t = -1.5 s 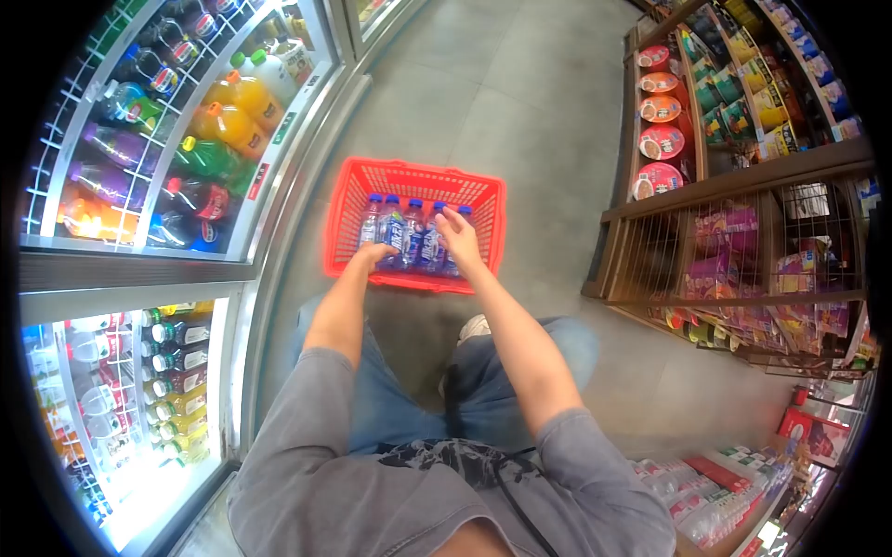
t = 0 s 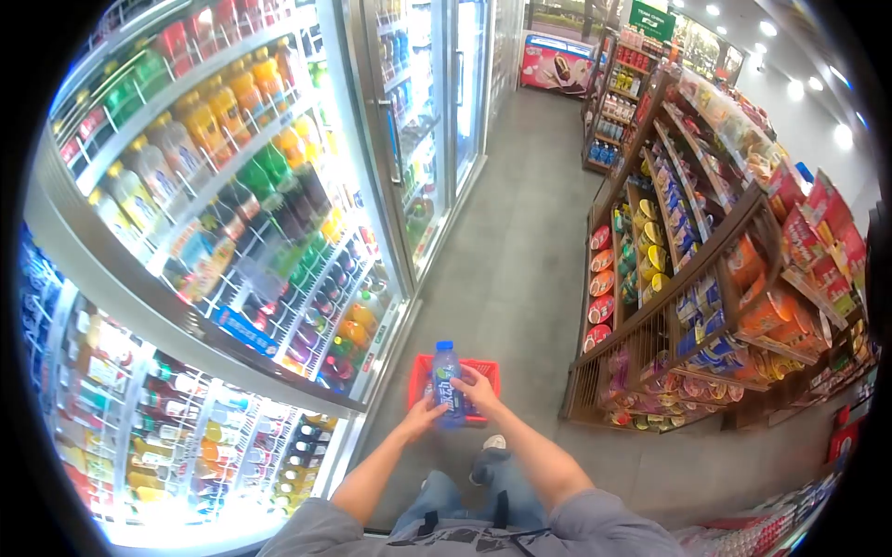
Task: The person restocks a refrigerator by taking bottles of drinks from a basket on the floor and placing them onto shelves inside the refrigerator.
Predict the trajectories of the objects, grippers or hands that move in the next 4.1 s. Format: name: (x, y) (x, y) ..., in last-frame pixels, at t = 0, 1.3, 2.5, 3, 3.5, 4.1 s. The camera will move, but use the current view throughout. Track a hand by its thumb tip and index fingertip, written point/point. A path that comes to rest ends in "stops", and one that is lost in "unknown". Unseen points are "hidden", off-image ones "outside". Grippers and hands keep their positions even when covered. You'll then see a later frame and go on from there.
blue drink bottle with blue cap: (446, 384) (201, 418) hidden hidden hidden hidden
left hand: (448, 407)/(445, 390) (219, 461)/(200, 434) unknown
right hand: (452, 381)/(457, 367) (197, 429)/(185, 379) unknown

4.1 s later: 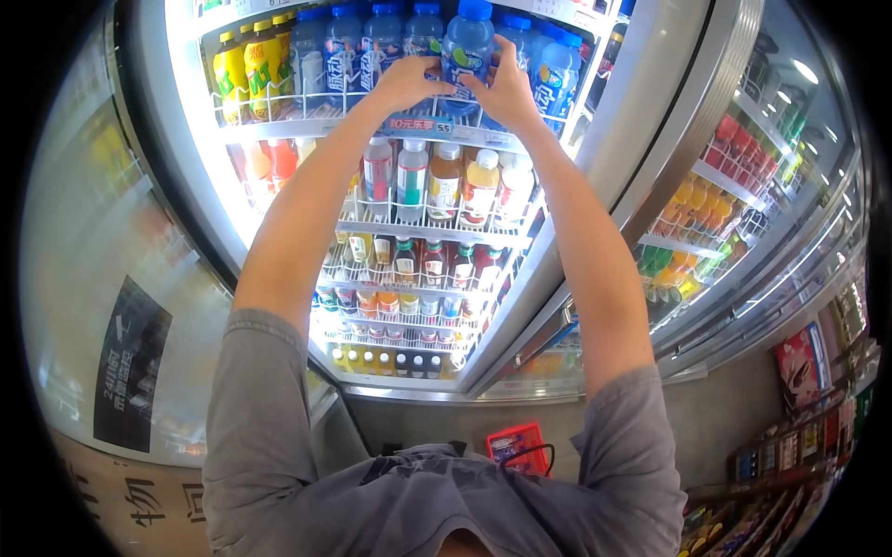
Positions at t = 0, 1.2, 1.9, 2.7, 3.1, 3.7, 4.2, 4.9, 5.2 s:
blue drink bottle with blue cap: (467, 53) (463, 71) stops
left hand: (454, 91)/(443, 71) (462, 115)/(452, 91) (552, 343)/(563, 324) (600, 465)/(610, 456) (560, 457)/(567, 450) (562, 456)/(567, 451) (519, 450)/(524, 447) (512, 475)/(513, 472) (508, 484)/(509, 479)
right hand: (463, 78)/(496, 39) (478, 131)/(506, 102) (592, 371)/(607, 353) (611, 518)/(621, 511) (583, 503)/(588, 500) (575, 481)/(578, 479) (544, 470)/(546, 470) (532, 481)/(535, 482) (526, 478)/(531, 481)

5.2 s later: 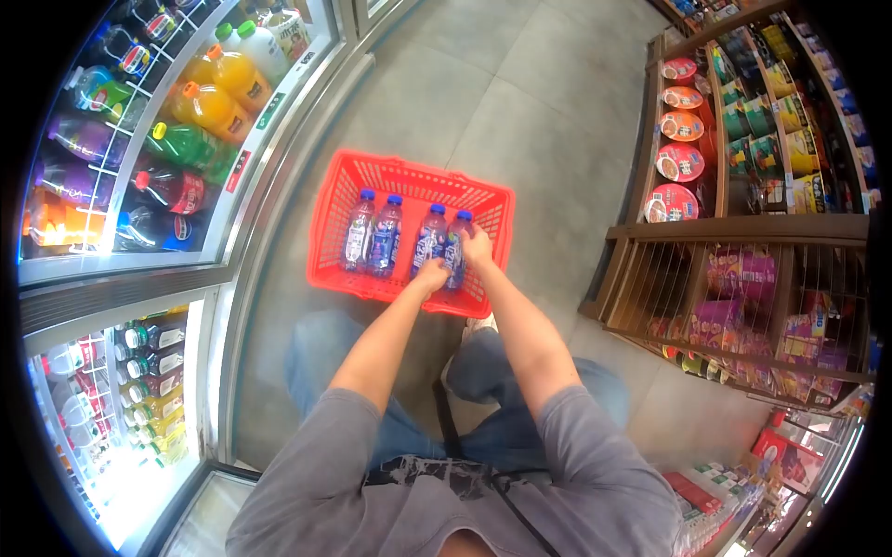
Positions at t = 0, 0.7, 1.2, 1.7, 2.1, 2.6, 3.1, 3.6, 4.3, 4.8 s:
blue drink bottle with blue cap: (457, 251) (452, 250) (443, 244) (385, 314) hidden hidden hidden hidden hidden hidden
left hand: (451, 272)/(444, 261) (457, 272)/(450, 267) (448, 273)/(427, 253) (414, 408)/(338, 332) unknown
right hand: (459, 231)/(471, 223) (446, 251)/(468, 232) (443, 246)/(455, 233) (388, 365)/(409, 281) unknown

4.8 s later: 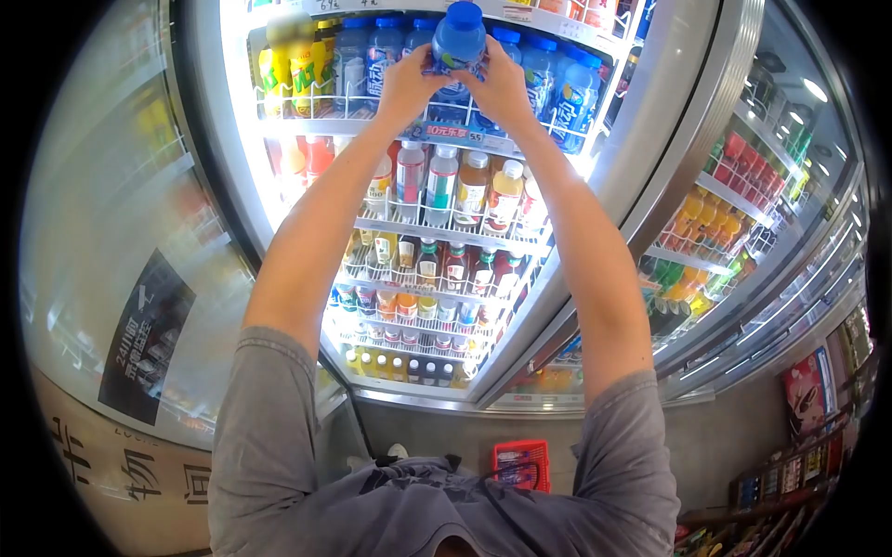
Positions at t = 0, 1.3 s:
blue drink bottle with blue cap: (457, 45) (450, 71)
left hand: (453, 79)/(433, 52) (447, 99)/(424, 100)
right hand: (455, 71)/(477, 39) (456, 88)/(476, 60)

